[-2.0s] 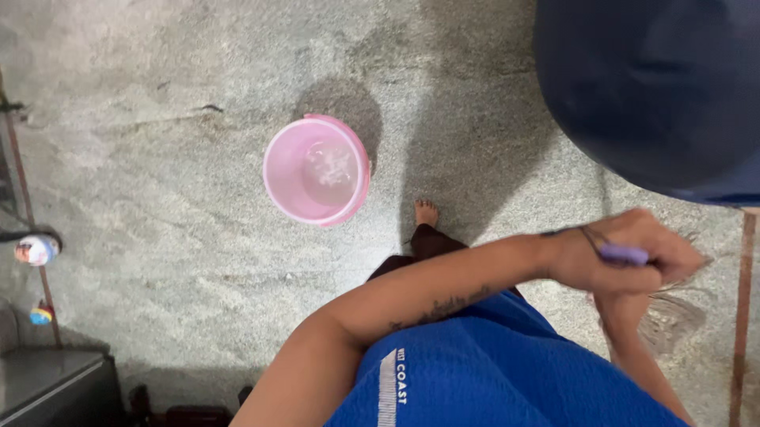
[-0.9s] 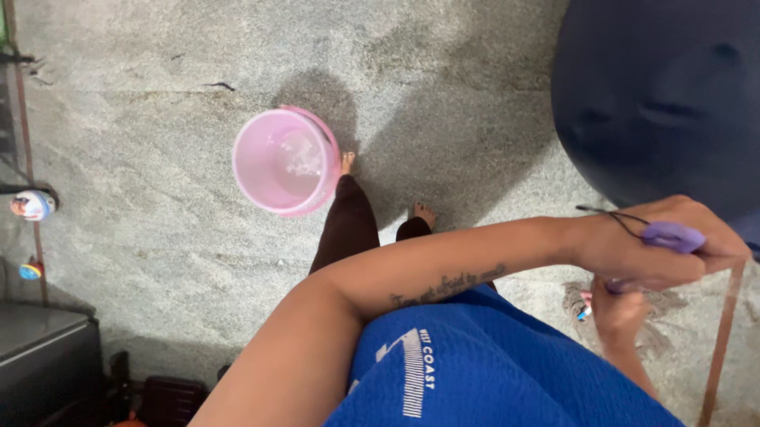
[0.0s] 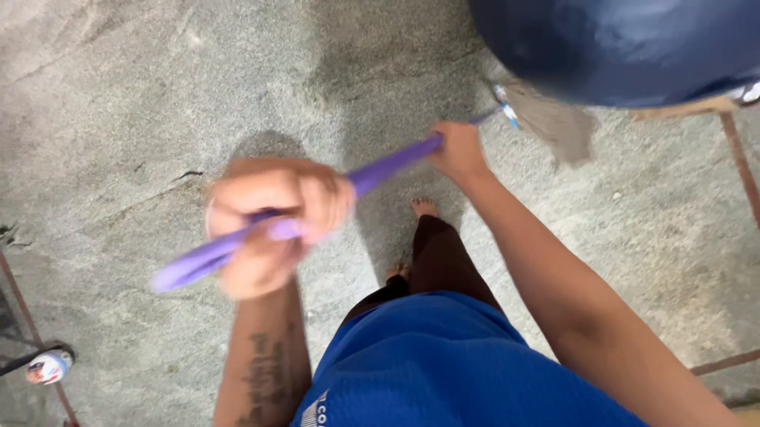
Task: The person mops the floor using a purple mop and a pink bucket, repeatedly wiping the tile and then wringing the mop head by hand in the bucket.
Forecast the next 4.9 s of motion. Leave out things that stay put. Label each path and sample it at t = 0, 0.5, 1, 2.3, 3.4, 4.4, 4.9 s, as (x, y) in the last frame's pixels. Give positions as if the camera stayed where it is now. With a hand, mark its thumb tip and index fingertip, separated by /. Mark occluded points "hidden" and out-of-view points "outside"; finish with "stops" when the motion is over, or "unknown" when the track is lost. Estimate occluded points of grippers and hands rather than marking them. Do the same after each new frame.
purple-handled string mop: (437, 142) (483, 225) (538, 281) outside (665, 426) (424, 225) (604, 369)
left hand: (289, 224)/(299, 244) (388, 342)/(382, 313) (473, 331)/(455, 327) outside outside outside/(287, 423) outside/(559, 409)
right hand: (430, 147)/(433, 143) (484, 201)/(486, 195) (526, 249)/(533, 249) (665, 405)/(668, 412) (606, 366)/(607, 377) (399, 195)/(403, 189) (571, 321)/(579, 333)

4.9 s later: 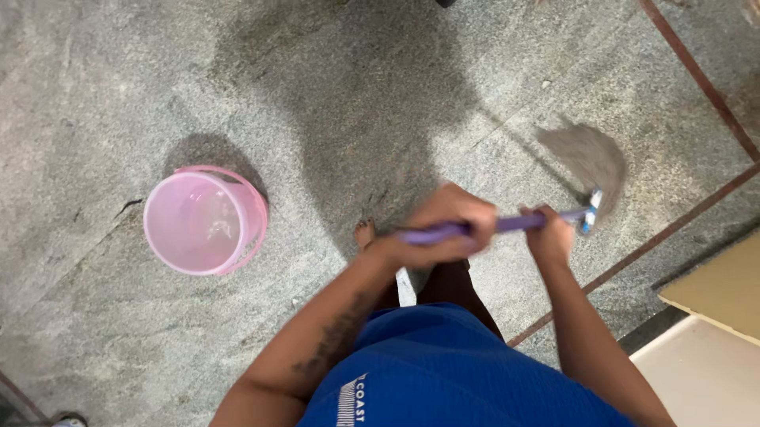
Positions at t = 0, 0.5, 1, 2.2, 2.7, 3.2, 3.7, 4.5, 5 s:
purple-handled string mop: (534, 221) (412, 173) (183, 167) (470, 352) (193, 225) (94, 217) (257, 245) (192, 98) (283, 41)
left hand: (474, 251)/(461, 247) (231, 237)/(258, 245) outside (388, 400)/(383, 404) outside outside (9, 316)/(24, 320) outside (99, 109)/(136, 137)
right hand: (516, 204)/(529, 213) (408, 167)/(430, 178) (215, 174)/(218, 165) (475, 301)/(486, 308) (247, 193)/(266, 195) (171, 193)/(181, 190) (318, 212)/(334, 218) (241, 118)/(238, 111) (321, 62)/(330, 57)

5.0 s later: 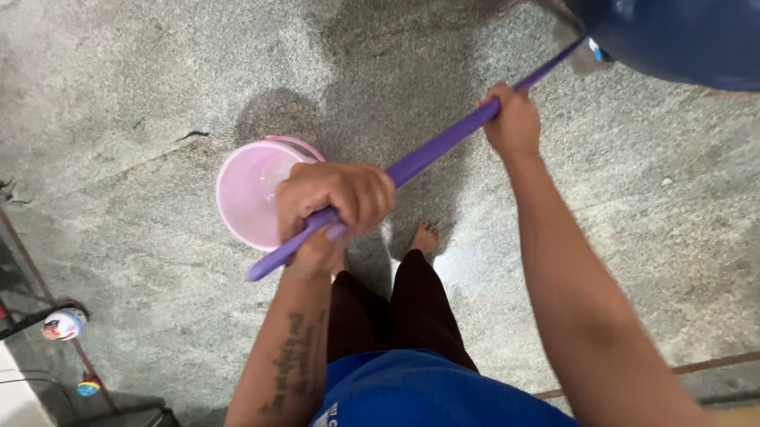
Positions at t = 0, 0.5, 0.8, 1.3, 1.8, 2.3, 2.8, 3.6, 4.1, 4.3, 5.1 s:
purple-handled string mop: (492, 109) (470, 163) (310, 181) (111, 275) (276, 234) (161, 253) (190, 237) (196, 261) (109, 320) (219, 251) (561, 330)
left hand: (349, 220)/(351, 231) (305, 272)/(311, 273) outside/(121, 415) outside outside outside outside outside outside outside (481, 426)/(477, 419)
right hand: (478, 100)/(491, 99) (477, 143)/(490, 154) (346, 151)/(365, 153) (185, 226)/(185, 226) (327, 184)/(341, 183) (244, 192)/(257, 185) (274, 176)/(272, 170) (281, 206)/(280, 196) (203, 254)/(199, 245) (283, 196)/(279, 188) (537, 270)/(557, 277)

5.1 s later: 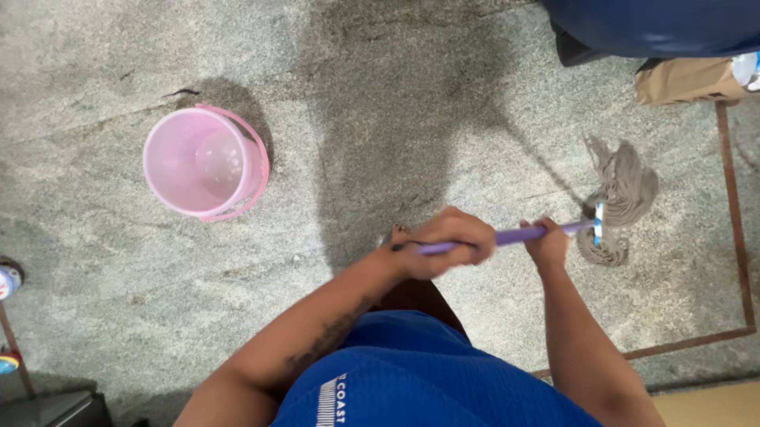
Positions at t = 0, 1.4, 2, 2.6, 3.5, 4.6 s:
purple-handled string mop: (537, 232) (344, 333) (543, 274) (544, 288) (413, 314) (251, 341)
left hand: (471, 256)/(467, 255) outside outside outside outside outside
right hand: (513, 214)/(530, 222) (356, 276)/(356, 263) (524, 262)/(533, 261) (518, 273)/(530, 274) (408, 254)/(426, 246) (277, 299)/(292, 281)

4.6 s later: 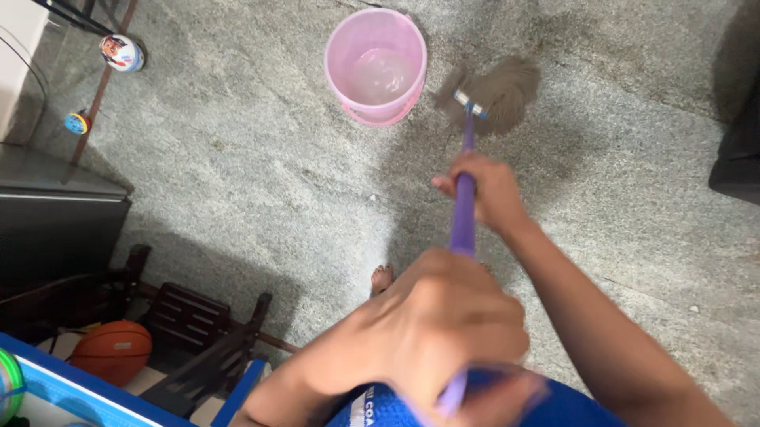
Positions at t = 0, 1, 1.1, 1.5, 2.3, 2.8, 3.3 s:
purple-handled string mop: (465, 184) (661, 158) (692, 173) (751, 231) (746, 339) (650, 255) (478, 120)
left hand: (478, 370)/(466, 355) (634, 192)/(656, 189) (661, 200)/(689, 199) outside outside (656, 183)/(618, 205) outside/(353, 39)
right hand: (437, 188)/(457, 183) (604, 157)/(621, 165) (633, 170)/(651, 181) (663, 209)/(675, 223) (683, 308)/(680, 327) (591, 233)/(596, 254) (446, 118)/(456, 125)

